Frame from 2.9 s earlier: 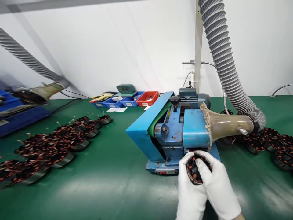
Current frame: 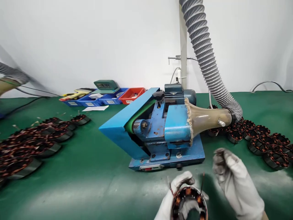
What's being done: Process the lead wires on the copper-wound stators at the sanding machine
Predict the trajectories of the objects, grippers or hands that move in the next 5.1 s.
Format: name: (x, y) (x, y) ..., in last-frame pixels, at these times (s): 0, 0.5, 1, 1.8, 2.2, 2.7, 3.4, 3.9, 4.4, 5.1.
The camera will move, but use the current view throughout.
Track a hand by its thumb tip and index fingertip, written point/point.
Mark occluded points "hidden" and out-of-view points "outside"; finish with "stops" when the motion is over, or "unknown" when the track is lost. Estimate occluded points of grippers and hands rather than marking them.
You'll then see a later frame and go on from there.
copper-wound stator: (189, 207) (186, 197) (182, 163) (182, 160) (180, 194) (183, 202) (179, 174) (181, 162) stops
left hand: (187, 173)/(194, 186) (194, 197)/(183, 169) (189, 164)/(179, 150) (194, 167)/(181, 148) (173, 171)/(176, 169) (186, 192)/(184, 176) (173, 159)/(179, 158) (191, 169)/(182, 150) (193, 173)/(180, 150) (191, 169)/(181, 149)
right hand: (218, 165)/(212, 160) (198, 161)/(197, 154) (182, 155)/(177, 150) (182, 155)/(178, 151) unknown

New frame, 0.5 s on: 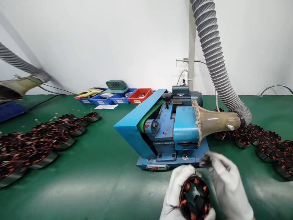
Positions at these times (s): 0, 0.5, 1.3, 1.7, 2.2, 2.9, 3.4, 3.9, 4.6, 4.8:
copper-wound stator: (195, 198) (189, 163) (190, 161) (187, 195) (191, 203) (187, 174) (189, 162) (187, 163) (188, 161) (189, 161)
left hand: (203, 198)/(192, 169) (197, 166)/(187, 150) (202, 168)/(188, 149) (181, 171)/(183, 170) (195, 193)/(192, 177) (182, 159)/(187, 158) (200, 170)/(190, 150) (202, 175)/(188, 150) (200, 170)/(189, 149) (198, 167)/(190, 152)
right hand: (207, 162)/(206, 155) (189, 155)/(185, 151) (190, 155)/(186, 151) unknown

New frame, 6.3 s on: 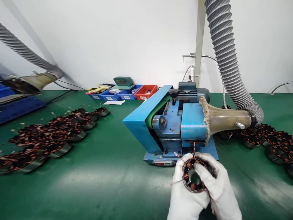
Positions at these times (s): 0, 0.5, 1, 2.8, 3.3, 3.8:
copper-wound stator: (196, 175) (197, 160) (197, 180) hidden hidden hidden
copper-wound stator: (226, 134) (226, 134) (226, 134) (226, 134) (225, 134) outside
left hand: (192, 158)/(191, 158) (207, 162)/(194, 148) (190, 155)/(193, 164) unknown
right hand: (195, 166)/(191, 159) (198, 151)/(194, 148) (197, 167)/(192, 165) (208, 200)/(203, 196) (223, 137)/(225, 131) outside

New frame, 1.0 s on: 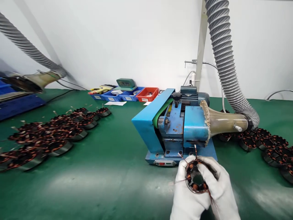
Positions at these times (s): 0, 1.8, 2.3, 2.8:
copper-wound stator: (225, 136) (225, 136) (223, 136) (226, 219)
right hand: (198, 165)/(193, 163) (206, 199)/(202, 196) (221, 139)/(223, 134) outside

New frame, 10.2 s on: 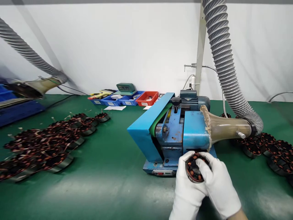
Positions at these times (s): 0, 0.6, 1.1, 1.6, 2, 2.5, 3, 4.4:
copper-wound stator: (198, 168) (200, 186) (202, 183) outside outside outside (201, 193) (198, 165)
left hand: (190, 148)/(192, 156) (191, 163)/(195, 169) (192, 161)/(195, 168) (193, 195)/(194, 196) outside (190, 190)/(191, 191) (204, 197)/(193, 177) (212, 173)/(196, 156)
right hand: (201, 159)/(193, 158) (203, 176)/(195, 170) (204, 172)/(197, 168) (207, 217)/(191, 193) outside (209, 216)/(204, 200) (196, 186)/(194, 169) (200, 159)/(193, 159)

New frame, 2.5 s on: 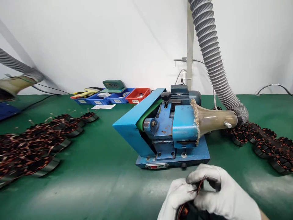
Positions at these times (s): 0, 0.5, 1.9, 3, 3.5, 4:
copper-wound stator: (192, 213) (190, 181) (187, 156) hidden (188, 206) (202, 207)
left hand: (180, 179)/(182, 181) (193, 184)/(183, 167) (200, 161)/(185, 148) unknown
right hand: (193, 198)/(190, 185) (185, 175)/(183, 160) (188, 150)/(183, 151) (215, 182)/(212, 177) (210, 212)/(203, 202) (205, 165)/(204, 164)

